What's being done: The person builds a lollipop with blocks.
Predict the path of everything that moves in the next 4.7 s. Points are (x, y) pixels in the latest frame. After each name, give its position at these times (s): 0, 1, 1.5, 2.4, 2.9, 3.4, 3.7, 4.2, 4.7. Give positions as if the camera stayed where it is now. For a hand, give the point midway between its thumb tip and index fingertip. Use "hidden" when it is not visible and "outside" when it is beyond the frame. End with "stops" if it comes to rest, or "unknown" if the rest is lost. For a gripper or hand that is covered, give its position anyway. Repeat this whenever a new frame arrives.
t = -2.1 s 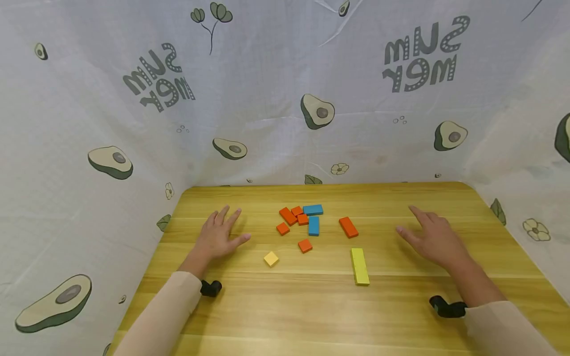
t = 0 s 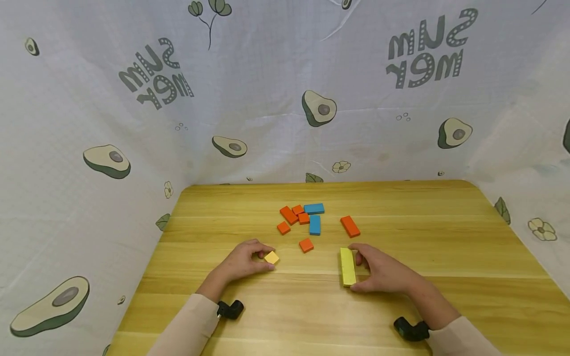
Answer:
long yellow block: (347, 267) (318, 274) (314, 277) stops
small yellow square block: (272, 258) (272, 256) (273, 256) (309, 253) (310, 248) (313, 251) stops
left hand: (285, 261) (283, 260) (283, 262) (319, 256) (321, 250) (321, 251) (321, 252) (322, 254) (325, 265)
right hand: (360, 270) (330, 277) (326, 279) (327, 280) (328, 281) (328, 282) (328, 281) (328, 282) (334, 274)

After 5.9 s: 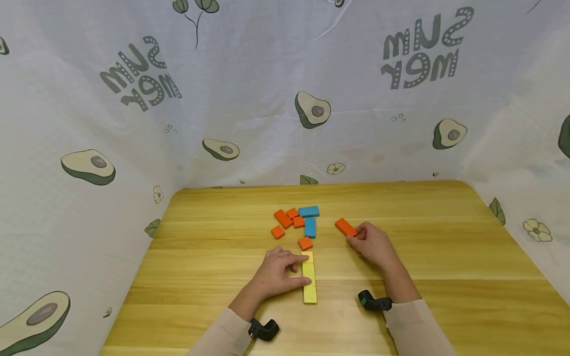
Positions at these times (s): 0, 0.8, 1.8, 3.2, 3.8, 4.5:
orange rectangular block: (346, 228) (329, 240) (313, 245) (308, 247) stops
small orange square block: (305, 243) (305, 243) (296, 243) (292, 246) stops
right hand: (362, 237) (347, 242) (332, 248) (327, 249) stops

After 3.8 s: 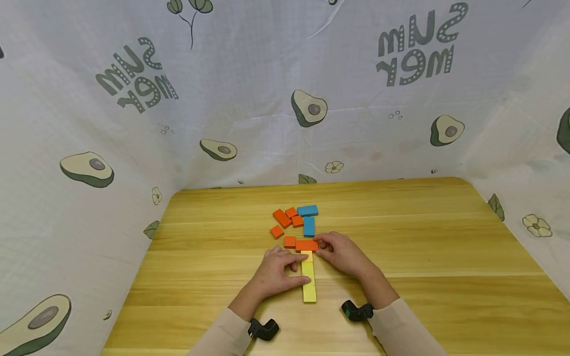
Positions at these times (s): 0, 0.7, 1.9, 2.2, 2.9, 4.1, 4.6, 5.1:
small orange square block: (297, 221) (297, 221) (297, 221) (299, 227) (300, 226) (308, 237) (303, 241) (303, 241)
left hand: (320, 271) (319, 270) (327, 280) stops
right hand: (325, 248) (324, 247) (318, 233) (310, 229) (312, 230) (320, 238) stops

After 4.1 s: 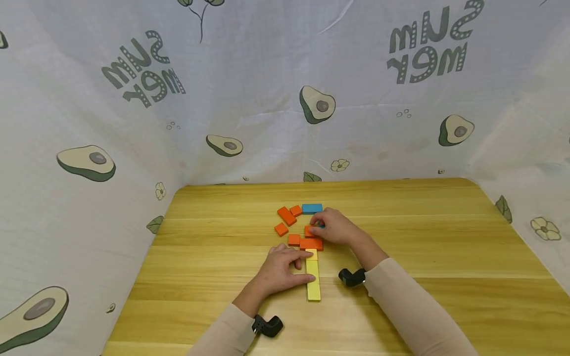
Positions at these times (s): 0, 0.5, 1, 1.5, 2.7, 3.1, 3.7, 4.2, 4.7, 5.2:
small orange square block: (296, 211) (296, 211) (296, 211) (296, 211) (296, 211) (300, 211) (300, 211) (308, 208) (316, 225) (316, 233)
right hand: (321, 232) (317, 234) (317, 233) (317, 234) (310, 208) (313, 208) (312, 213) (320, 210) (329, 227) (329, 232)

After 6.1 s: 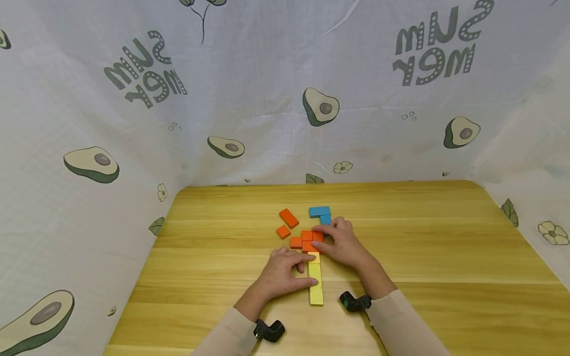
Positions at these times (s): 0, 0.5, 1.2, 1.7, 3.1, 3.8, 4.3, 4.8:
small orange square block: (296, 242) (296, 242) (296, 242) (296, 242) (296, 242) (297, 242) (290, 235) (292, 225)
left hand: (327, 273) (328, 273) (328, 273) (328, 273) (328, 274) (308, 237) (295, 222) (300, 218)
right hand: (324, 239) (322, 240) (340, 224) (342, 224) stops

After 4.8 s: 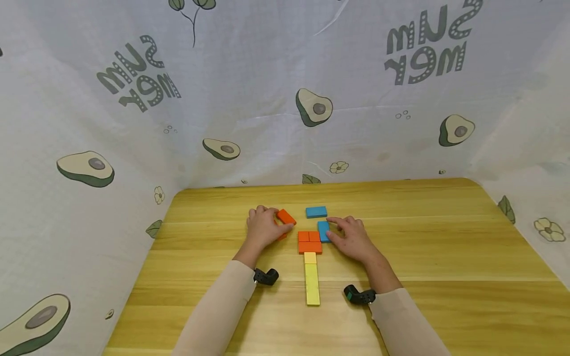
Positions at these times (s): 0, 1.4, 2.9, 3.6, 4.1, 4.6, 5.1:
orange rectangular block: (286, 218) (288, 240) (293, 232) stops
small orange square block: (283, 235) (283, 235) (283, 235) (283, 235) (283, 235) (283, 235) (281, 223)
left hand: (297, 219) (299, 241) (302, 231) (302, 231) (302, 232) (302, 232) (293, 224)

